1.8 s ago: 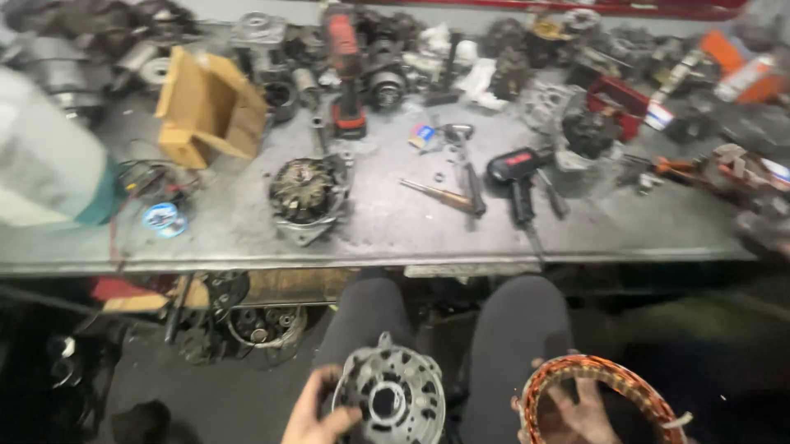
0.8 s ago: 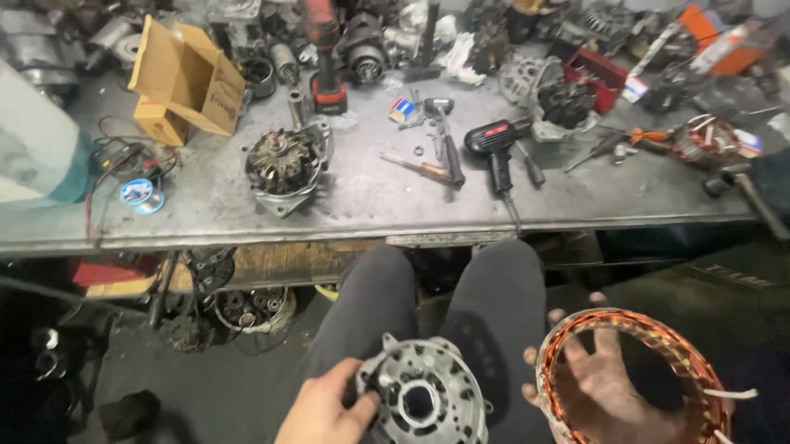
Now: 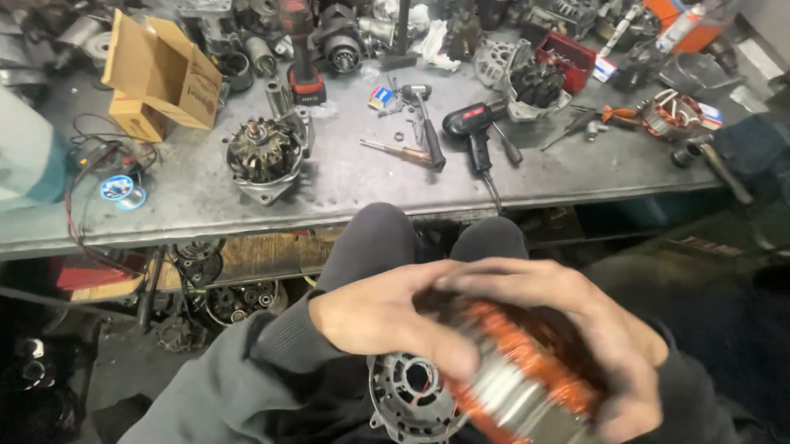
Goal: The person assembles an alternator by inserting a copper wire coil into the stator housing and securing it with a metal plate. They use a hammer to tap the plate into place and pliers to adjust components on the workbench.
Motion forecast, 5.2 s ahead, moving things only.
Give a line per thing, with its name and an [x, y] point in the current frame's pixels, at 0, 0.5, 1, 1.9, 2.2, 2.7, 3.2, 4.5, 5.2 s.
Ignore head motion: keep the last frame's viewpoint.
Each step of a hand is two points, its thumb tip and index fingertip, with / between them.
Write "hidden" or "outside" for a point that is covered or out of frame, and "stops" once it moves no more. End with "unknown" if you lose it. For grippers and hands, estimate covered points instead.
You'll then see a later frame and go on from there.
copper-wound stator ring: [521, 376] [423, 389] [388, 359] [461, 379] [459, 373] [455, 366] [457, 365] [456, 379] [454, 369]
left hand: [459, 354]/[485, 290] [400, 406]/[458, 315] [383, 405]/[419, 354] [411, 391]/[414, 353] [409, 386]/[406, 365] [404, 379]/[404, 356] [401, 382]/[405, 363] [397, 377]/[396, 348] [405, 376]/[407, 351]
right hand: [658, 399]/[494, 265] [493, 443]/[382, 347] [420, 426]/[432, 274] [529, 366]/[467, 332] [522, 351]/[457, 328] [522, 351]/[452, 326] [519, 344]/[456, 322] [498, 394]/[489, 365] [494, 390]/[485, 316]

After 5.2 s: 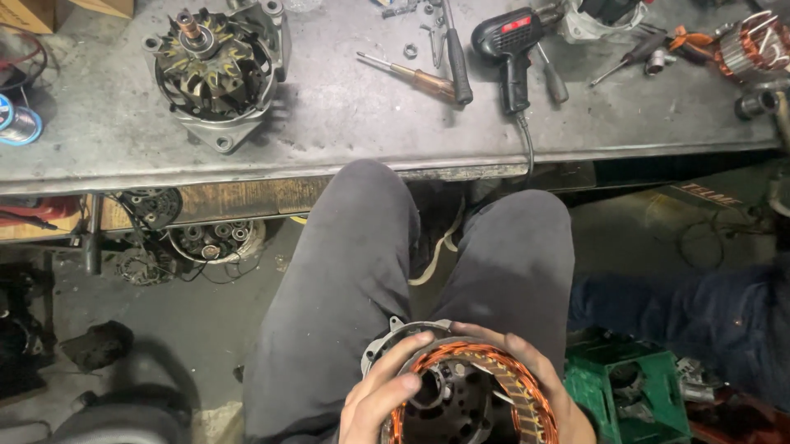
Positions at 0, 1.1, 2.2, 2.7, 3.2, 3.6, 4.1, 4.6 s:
copper-wound stator ring: [469, 402] [486, 401] [495, 404] [474, 398] [481, 397] [478, 403] [476, 396] [461, 396]
left hand: [408, 407]/[413, 375] [407, 352]/[432, 340] [409, 342]/[440, 335] [415, 346]/[433, 334] [409, 346]/[429, 334] [408, 342]/[430, 333] [402, 345]/[424, 335] [369, 373]/[380, 353]
right hand: [515, 429]/[512, 335] [543, 368]/[474, 335] [549, 359]/[485, 330] [532, 435]/[528, 360] [518, 405]/[531, 346] [527, 356]/[482, 330] [524, 417]/[527, 346] [518, 412]/[516, 352]

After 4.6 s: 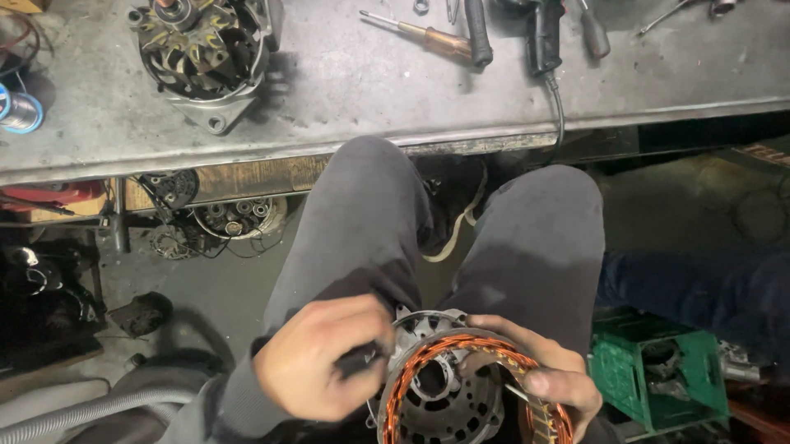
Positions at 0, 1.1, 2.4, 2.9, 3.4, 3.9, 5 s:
copper-wound stator ring: [476, 400] [458, 398] [473, 390] [467, 391] [465, 390] [476, 391] [473, 391]
perforated silver alternator housing: [436, 382] [436, 382] [436, 382] [436, 382] [436, 382] [436, 382] [444, 368]
left hand: [378, 370]/[389, 350] [370, 424]/[372, 400] [370, 376]/[388, 361] [367, 372]/[384, 355] [368, 371]/[385, 354] [382, 410]/[378, 394] [410, 331]/[422, 310]
right hand: [540, 420]/[541, 354] [533, 395]/[519, 354] [530, 399]/[529, 354] [514, 404]/[531, 353] [522, 412]/[532, 355] [536, 403]/[534, 361] [535, 402]/[539, 360]

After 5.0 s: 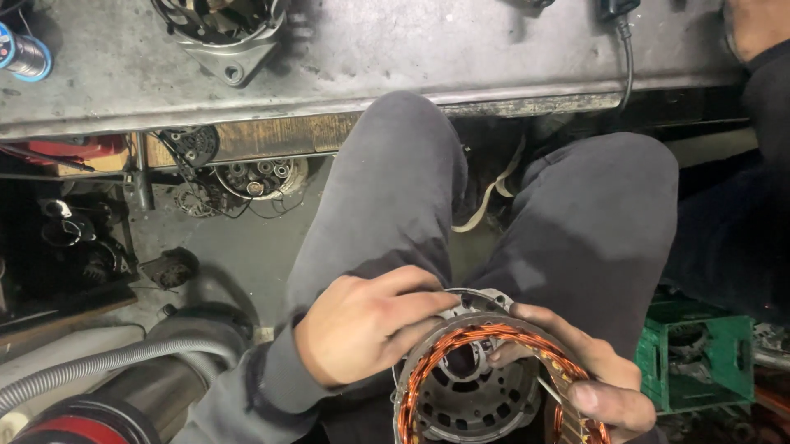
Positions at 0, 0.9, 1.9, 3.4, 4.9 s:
left hand: [433, 323]/[448, 301] [434, 320]/[452, 303] [397, 359]/[408, 349] [384, 389]/[397, 383] [433, 325]/[453, 308]
right hand: [570, 414]/[580, 370] [558, 427]/[580, 357] [580, 406]/[593, 363] [585, 405]/[584, 369] [561, 407]/[572, 347]

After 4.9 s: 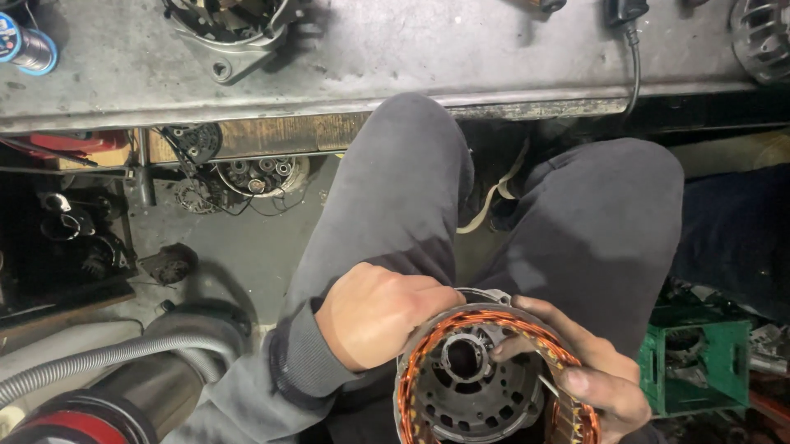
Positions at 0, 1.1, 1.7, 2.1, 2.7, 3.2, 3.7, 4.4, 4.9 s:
copper-wound stator ring: [496, 390] [553, 400] [539, 405] [560, 397] [540, 393] [536, 389] [536, 388] [554, 435] outside
perforated silver alternator housing: [472, 366] [469, 378] [469, 378] [477, 368] [474, 366] [471, 365] [471, 365] [483, 404] [491, 387]
left hand: [436, 322]/[457, 306] [510, 305]/[466, 299] [510, 316]/[509, 307] [476, 326]/[481, 315] [473, 313]/[478, 304] [458, 312]/[479, 298] [457, 312]/[478, 296] [455, 384]/[491, 361] [466, 404]/[470, 386]
right hand: [565, 408]/[578, 348] [779, 64]/[762, 62] [609, 431]/[624, 377] [623, 414]/[633, 354] [611, 418]/[623, 358] [611, 420]/[619, 351] [602, 424]/[619, 347] [633, 421]/[607, 371] outside/[677, 412]

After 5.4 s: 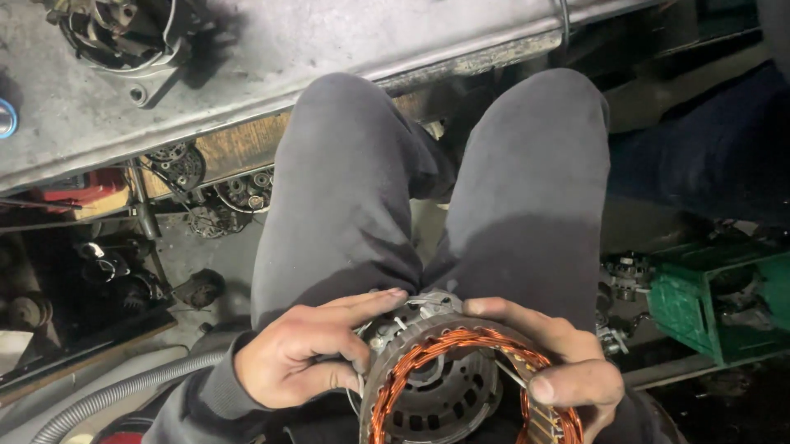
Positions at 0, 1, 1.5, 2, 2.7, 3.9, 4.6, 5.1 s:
copper-wound stator ring: [472, 400] [459, 392] [463, 393] [463, 394] [450, 397] [446, 394] [450, 380] [447, 379]
perforated silver alternator housing: [427, 368] [421, 362] [422, 365] [423, 365] [421, 364] [413, 373] [409, 370] [407, 369]
left hand: [359, 394]/[361, 371] [351, 390]/[346, 361] [362, 420]/[363, 397] [358, 421]/[361, 397] [345, 398]/[340, 387] [427, 333]/[425, 294] [439, 316]/[436, 304] [417, 338]/[440, 310]
right hand: [545, 442]/[538, 370] [532, 418]/[529, 367] [532, 426]/[530, 362] [537, 429]/[532, 366] [521, 437]/[520, 373] outside/[511, 349] [518, 436]/[515, 325] [516, 434]/[515, 329]

